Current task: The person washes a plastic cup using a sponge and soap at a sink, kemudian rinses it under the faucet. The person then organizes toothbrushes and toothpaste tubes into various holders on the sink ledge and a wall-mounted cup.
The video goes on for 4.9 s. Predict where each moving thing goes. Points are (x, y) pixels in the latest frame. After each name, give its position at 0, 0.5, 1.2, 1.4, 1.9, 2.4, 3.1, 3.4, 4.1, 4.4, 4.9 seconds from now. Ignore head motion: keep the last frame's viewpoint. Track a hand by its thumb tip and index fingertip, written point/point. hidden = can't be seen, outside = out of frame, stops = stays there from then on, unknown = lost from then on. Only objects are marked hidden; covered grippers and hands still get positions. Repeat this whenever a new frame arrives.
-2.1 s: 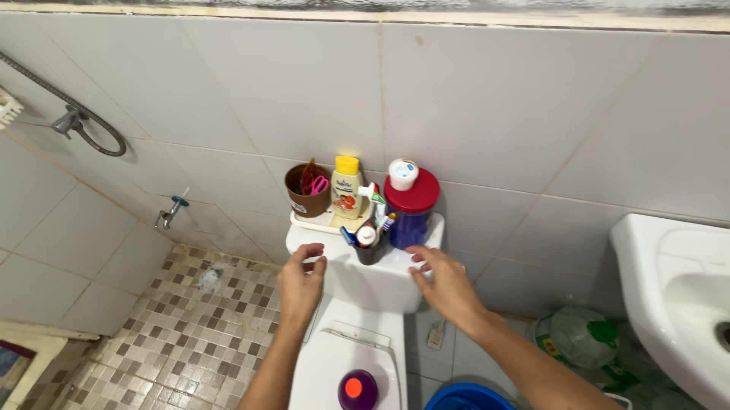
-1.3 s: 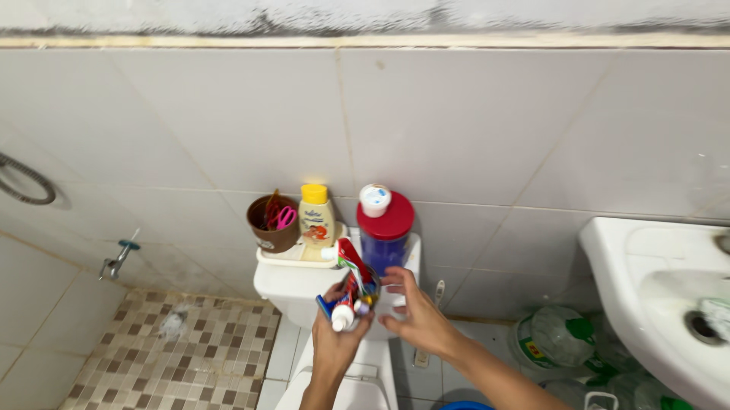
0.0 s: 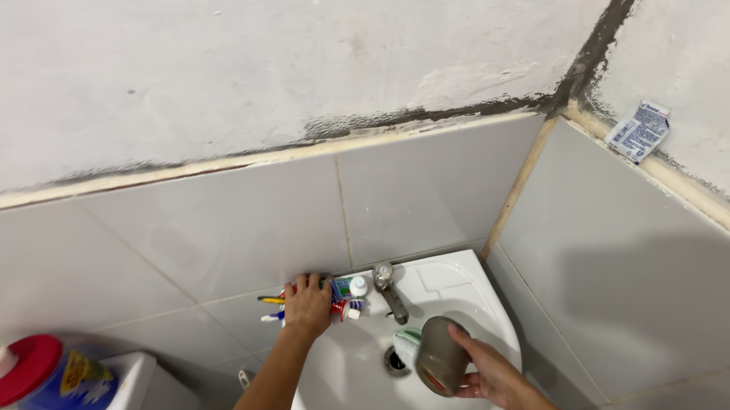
dark gray plastic cup: (441, 355) (492, 339) (557, 334) (580, 329) (568, 326) (570, 330) (553, 336) (553, 342) (536, 314) (550, 322) (533, 312)
bunch of toothbrushes, toothpaste tubes and razor: (333, 300) (405, 279) (488, 251) (486, 243) (479, 246) stops
white and blue toothbrush: hidden hidden (524, 334) (524, 334) (524, 334) (498, 308) (469, 232) stops
small red and white toothpaste tube: hidden (493, 335) (573, 337) (591, 331) (580, 331) hidden hidden hidden hidden hidden (517, 313)
left hand: (324, 313)/(328, 278) (414, 305)/(407, 249) (501, 282)/(497, 249) (491, 256)/(478, 239) (509, 276)/(498, 256) (472, 318)/(473, 306) (473, 255)/(487, 237) (559, 327)/(535, 322) (518, 293)/(520, 304) (525, 299)/(529, 321) (493, 285)/(497, 281)
right hand: (455, 328)/(459, 345) (509, 369)/(509, 358) (575, 361)/(572, 340) (592, 356)/(594, 341) (581, 353)/(583, 339) (582, 352)/(585, 338) (565, 328)/(575, 324) (565, 301)/(564, 302) (570, 254)/(564, 243) (561, 309)/(551, 307) (552, 298)/(536, 301)

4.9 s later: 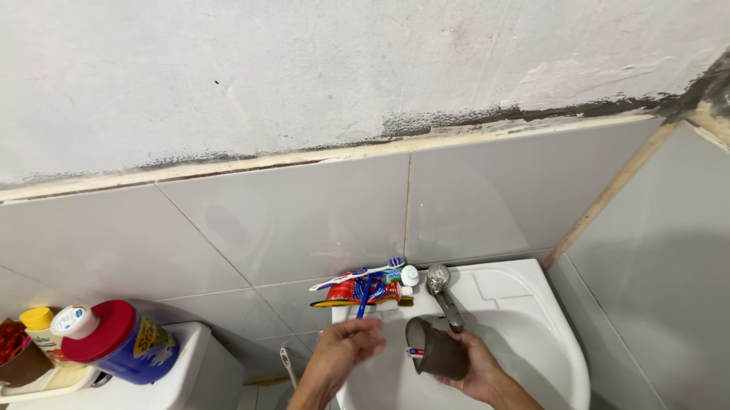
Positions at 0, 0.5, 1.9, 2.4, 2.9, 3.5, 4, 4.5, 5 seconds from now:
dark gray plastic cup: (437, 348) (440, 350) (436, 353) (434, 361) (434, 350) (424, 353) (417, 355) (427, 353) (432, 347)
pale green scrub brush: hidden hidden hidden (478, 367) (476, 376) (473, 345) (461, 344) (475, 340) (475, 329)
small red and white toothpaste tube: (416, 352) (430, 334) (375, 266) stops
left hand: (373, 330)/(381, 325) (410, 340)/(408, 335) (445, 354)/(424, 344) (415, 347)/(421, 349) (421, 338)/(421, 335) (412, 340)/(412, 339) (407, 342)/(408, 342) (406, 333)/(408, 337) (411, 330)/(410, 334)
right hand: (455, 332)/(443, 336) (459, 334)/(442, 334) (457, 341)/(448, 339) (465, 376)/(483, 373) (473, 365)/(480, 369) (454, 341)/(459, 331) (442, 350)/(456, 326) (453, 337)/(473, 317) (460, 321)/(469, 303)

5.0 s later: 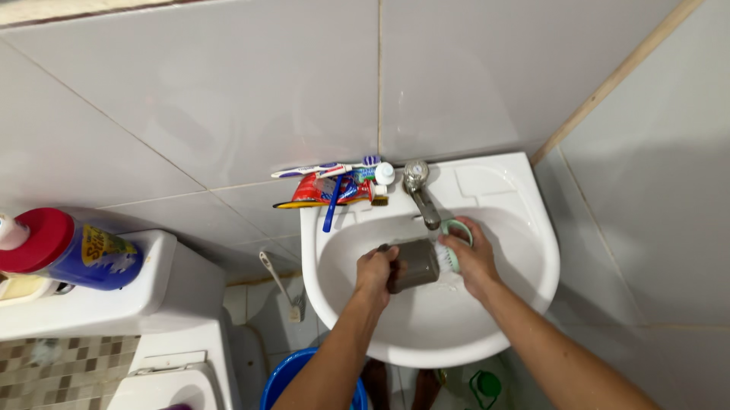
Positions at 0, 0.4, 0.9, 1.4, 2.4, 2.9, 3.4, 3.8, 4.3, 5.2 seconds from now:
dark gray plastic cup: (411, 264) (393, 258) (402, 256) (415, 262) (400, 264) (392, 252) (413, 269) (412, 259) (427, 285) (439, 267)
pale green scrub brush: (454, 244) (427, 252) (445, 253) (456, 240) (431, 255) (425, 247) (449, 251) (428, 275) (413, 277) (396, 277)
left hand: (389, 248)/(388, 253) (380, 241)/(381, 245) (387, 243)/(388, 246) (394, 249)/(394, 251) (386, 247)/(387, 248) (378, 237)/(380, 241) (397, 267)/(407, 264) (408, 257)/(421, 253) (422, 258)/(419, 265) (391, 267)/(391, 264)
right hand: (441, 238)/(453, 219) (419, 258)/(437, 228) (432, 244)/(454, 219) (442, 233)/(455, 214) (426, 259)/(444, 236) (419, 245)/(439, 219) (436, 253)/(459, 226) (418, 290)/(429, 249) (447, 305)/(423, 246) (430, 279)/(436, 248)

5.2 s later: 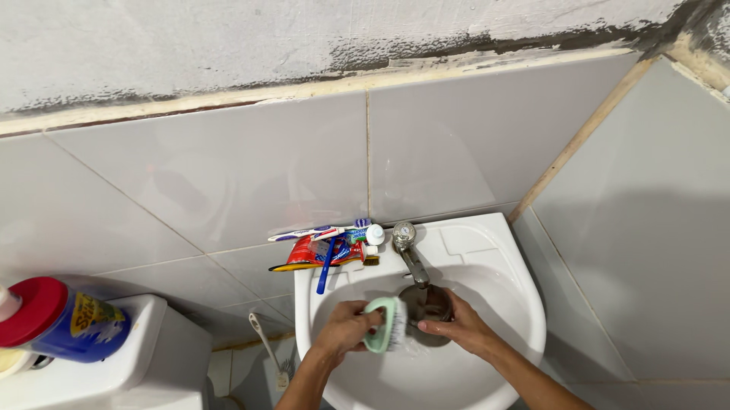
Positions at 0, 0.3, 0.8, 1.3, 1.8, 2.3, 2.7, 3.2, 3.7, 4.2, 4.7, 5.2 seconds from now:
dark gray plastic cup: (427, 313) (429, 325) (435, 312) (421, 314) (425, 311) (425, 311) (435, 323) (426, 318) (423, 298) (432, 304) (433, 309) (437, 314)
pale green scrub brush: (386, 325) (404, 318) (410, 307) (403, 324) (371, 302) (395, 301) (418, 322) (402, 311) (411, 311) (416, 306) (415, 309) (389, 314)
left hand: (381, 315)/(381, 312) (408, 304)/(395, 301) (412, 333)/(413, 291) (405, 306)/(409, 311) (379, 315)/(365, 303) (411, 319)/(396, 283) (412, 335)/(412, 301) (400, 336)/(410, 293) (412, 332)/(416, 291) (415, 324)/(410, 286) (412, 320)/(403, 289) (387, 329)/(388, 313)
right hand: (418, 326)/(423, 294) (424, 348)/(420, 300) (440, 279)/(429, 295) (431, 286)/(418, 293) (434, 288)/(434, 310) (438, 298)/(430, 310) (440, 303)/(442, 314) (428, 295)/(427, 303) (435, 286)/(424, 291) (435, 287)/(434, 283) (434, 295)/(431, 280) (448, 299)/(444, 295)

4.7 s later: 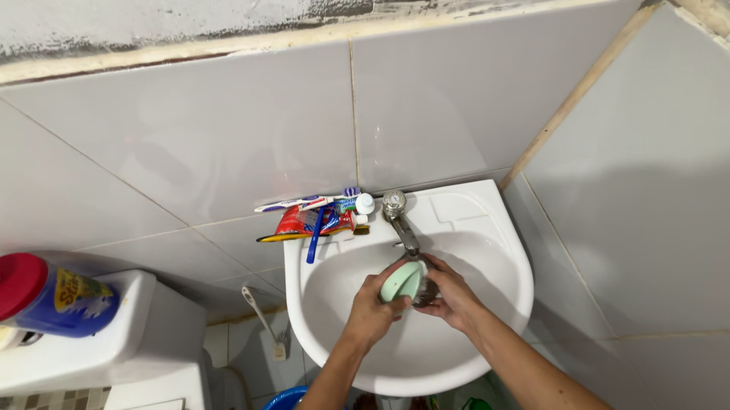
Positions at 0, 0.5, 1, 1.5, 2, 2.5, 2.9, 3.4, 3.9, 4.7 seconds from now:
dark gray plastic cup: (422, 282) (425, 287) (412, 292) (412, 309) (409, 281) (396, 276) (401, 267) (404, 271) (392, 273) (405, 277)
pale green scrub brush: (403, 282) (376, 287) (388, 307) (381, 291) (374, 274) (374, 274) (383, 299) (383, 328) stops
left hand: (400, 294)/(391, 263) (375, 303)/(376, 288) (377, 325)/(385, 297) (395, 282)/(391, 273) (386, 277)/(402, 275) (368, 270)/(381, 273) (379, 306)/(371, 261) (365, 281)/(357, 282) (384, 249)/(394, 260) (381, 263)/(386, 260)
right hand: (422, 268)/(420, 254) (436, 272)/(432, 269) (420, 263)/(419, 251) (397, 271)/(395, 267) (384, 261)/(381, 273) (404, 315)/(402, 295) (412, 298)/(409, 286) (391, 287)/(407, 285) (395, 303)/(401, 290) (400, 319)/(400, 302)

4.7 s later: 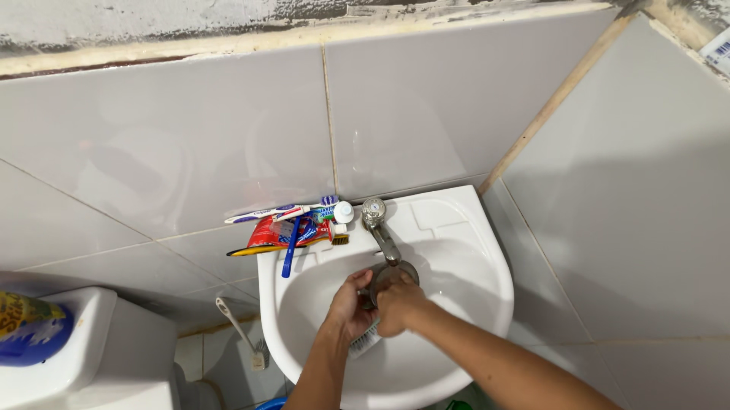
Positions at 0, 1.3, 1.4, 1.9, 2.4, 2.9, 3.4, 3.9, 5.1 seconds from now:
dark gray plastic cup: (391, 282) (384, 290) (388, 300) (374, 293) (375, 296) (373, 296) (392, 283) (394, 284) (490, 191)
left hand: (366, 269)/(371, 266) (376, 313)/(363, 269) (391, 324)/(371, 279) (362, 296)/(355, 276) (356, 291)/(359, 285) (347, 288)/(354, 286) (349, 303)/(345, 283) (347, 308)/(348, 295) (433, 277)/(424, 272)
right hand: (386, 326)/(386, 308) (388, 281)/(388, 283) (383, 278)/(389, 287) (399, 282)/(385, 277) (397, 283)/(385, 279) (376, 291)/(379, 290) (393, 315)/(400, 257) (395, 313)/(407, 262) (514, 176)/(510, 160)

